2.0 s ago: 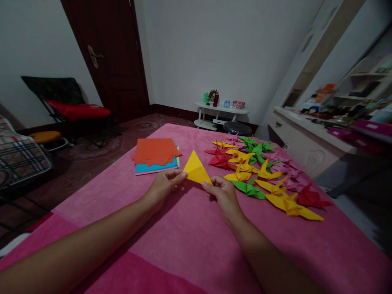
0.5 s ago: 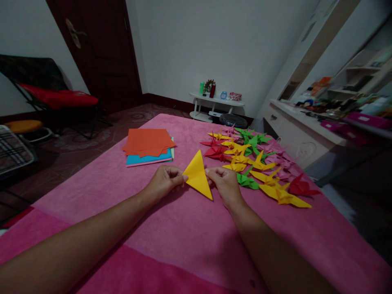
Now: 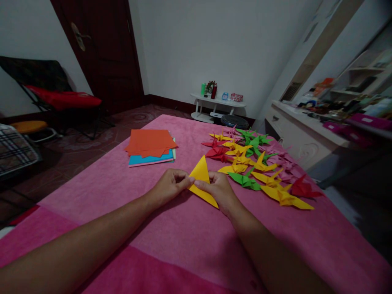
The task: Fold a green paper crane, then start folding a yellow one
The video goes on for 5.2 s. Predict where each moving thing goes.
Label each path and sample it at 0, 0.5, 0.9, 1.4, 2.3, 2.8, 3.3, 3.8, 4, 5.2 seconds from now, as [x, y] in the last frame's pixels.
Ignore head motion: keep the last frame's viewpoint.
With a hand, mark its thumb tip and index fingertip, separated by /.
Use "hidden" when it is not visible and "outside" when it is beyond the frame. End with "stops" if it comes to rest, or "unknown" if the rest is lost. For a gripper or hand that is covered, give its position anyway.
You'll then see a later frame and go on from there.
folded yellow origami paper: [202, 178] [187, 158] [191, 161] [196, 164] [190, 162] [195, 166] [194, 168] [194, 165] [180, 150] [193, 175]
left hand: [197, 179]/[187, 191] [192, 171]/[191, 173] [194, 172]/[192, 178] [186, 166]/[179, 176] [195, 172]/[190, 183] [199, 176]/[191, 187] [195, 178]/[187, 187] [191, 177]/[190, 179] [185, 164]/[181, 171] [190, 170]/[186, 175]
right hand: [194, 182]/[193, 180] [211, 165]/[203, 173] [190, 177]/[190, 184] [199, 180]/[197, 187] [192, 179]/[196, 187] [202, 172]/[201, 185] [220, 167]/[217, 176] [207, 169]/[210, 164] [201, 174]/[203, 177] [199, 171]/[198, 175]

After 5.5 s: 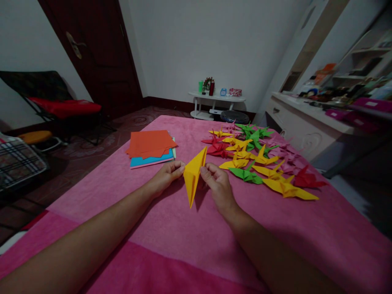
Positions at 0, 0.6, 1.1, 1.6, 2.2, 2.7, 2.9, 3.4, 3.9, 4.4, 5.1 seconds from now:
folded yellow origami paper: [194, 174] [202, 182] [206, 185] [201, 184] [201, 184] [202, 173] [197, 172] [193, 170] [200, 183] [200, 182] [196, 180]
left hand: [189, 168]/[186, 174] [195, 177]/[193, 177] [200, 190]/[203, 182] [200, 195]/[200, 192] [197, 196]/[201, 193] [200, 187]/[200, 183] [198, 183]/[196, 182] [195, 179]/[196, 177] [196, 199]/[199, 195] [196, 186]/[194, 189] [196, 178]/[195, 182]
right hand: [200, 167]/[199, 176] [202, 180]/[201, 175] [209, 179]/[203, 174] stops

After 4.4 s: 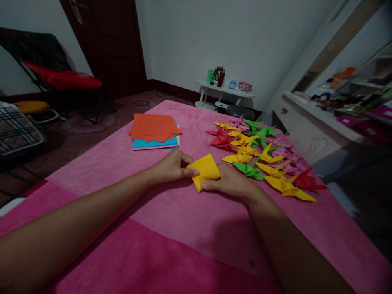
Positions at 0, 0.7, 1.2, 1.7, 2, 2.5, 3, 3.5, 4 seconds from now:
folded yellow origami paper: [204, 171] [200, 169] [201, 165] [200, 168] [199, 168] [201, 170] [211, 159] [209, 159] [210, 162]
left hand: [200, 174]/[196, 177] [200, 167]/[198, 170] [199, 162]/[197, 167] [198, 159]/[197, 162] [198, 159]/[196, 159] [202, 165]/[198, 151] [193, 152]/[192, 150] [201, 164]/[199, 161] [203, 171]/[198, 178]
right hand: [202, 188]/[201, 185] [203, 168]/[205, 169] [208, 160]/[207, 163] [206, 160]/[208, 161] [207, 160]/[212, 158] [205, 161]/[212, 153] [217, 156]/[220, 154] [215, 156]/[218, 153] [214, 157]/[216, 156]

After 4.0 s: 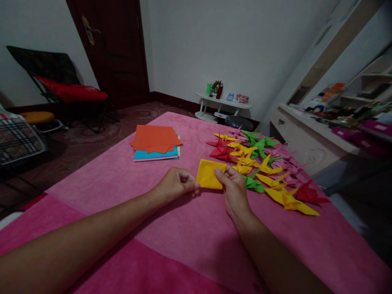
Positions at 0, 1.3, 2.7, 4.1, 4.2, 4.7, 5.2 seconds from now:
folded yellow origami paper: [210, 175] [202, 169] [199, 180] [197, 181] [197, 181] [199, 181] [201, 178]
left hand: [203, 184]/[198, 191] [194, 170]/[189, 180] [201, 196]/[196, 185] [194, 173]/[194, 168] [192, 170]/[191, 168] [209, 210]/[206, 178] [197, 186]/[202, 169]
right hand: [214, 169]/[216, 168] [208, 173]/[209, 174] [207, 186]/[207, 185] [210, 182]/[209, 182] [211, 182]/[209, 183] [210, 181]/[208, 183] [178, 200]/[193, 170]

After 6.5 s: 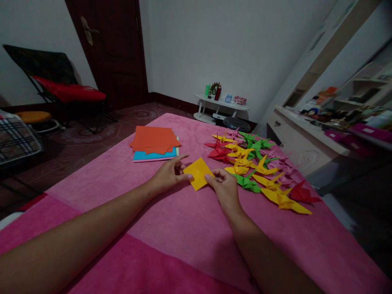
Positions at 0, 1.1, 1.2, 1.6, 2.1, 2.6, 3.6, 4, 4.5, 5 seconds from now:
folded yellow origami paper: [198, 173] [204, 163] [203, 163] [202, 160] [197, 161] [203, 163] [190, 175] [197, 171] [196, 167] [197, 168]
left hand: [194, 178]/[192, 160] [203, 179]/[199, 187] [201, 178]/[196, 186] [203, 176]/[199, 183] [198, 174]/[195, 180] [172, 151]/[174, 157] [189, 160]/[183, 169] [190, 161]/[181, 173] stops
right hand: [205, 175]/[207, 174] [209, 168]/[211, 181] [222, 164]/[224, 177] [202, 172]/[203, 181] [198, 176]/[199, 185] [204, 177]/[206, 186] [199, 187]/[201, 194] [212, 172]/[211, 182] [208, 174]/[212, 162] [206, 176]/[209, 162]

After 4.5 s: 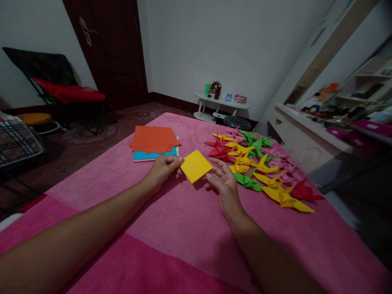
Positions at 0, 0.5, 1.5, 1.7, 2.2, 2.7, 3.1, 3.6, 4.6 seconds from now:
folded yellow origami paper: [196, 166] [196, 167] [198, 172] [196, 177] [197, 179] [198, 179] [194, 180] stops
left hand: [186, 158]/[181, 172] [187, 160]/[182, 174] [189, 166]/[182, 179] [188, 169]/[183, 176] [192, 190]/[195, 190] [190, 186]/[194, 187] [181, 181]/[190, 179] [188, 182]/[188, 183] [188, 180]/[184, 182]
right hand: [208, 173]/[212, 161] [206, 175]/[209, 161] [206, 177]/[206, 169] [207, 179]/[204, 176] [208, 184]/[205, 180] [208, 184]/[206, 183] [206, 190]/[204, 193] [206, 189]/[203, 191] [211, 189]/[208, 193]

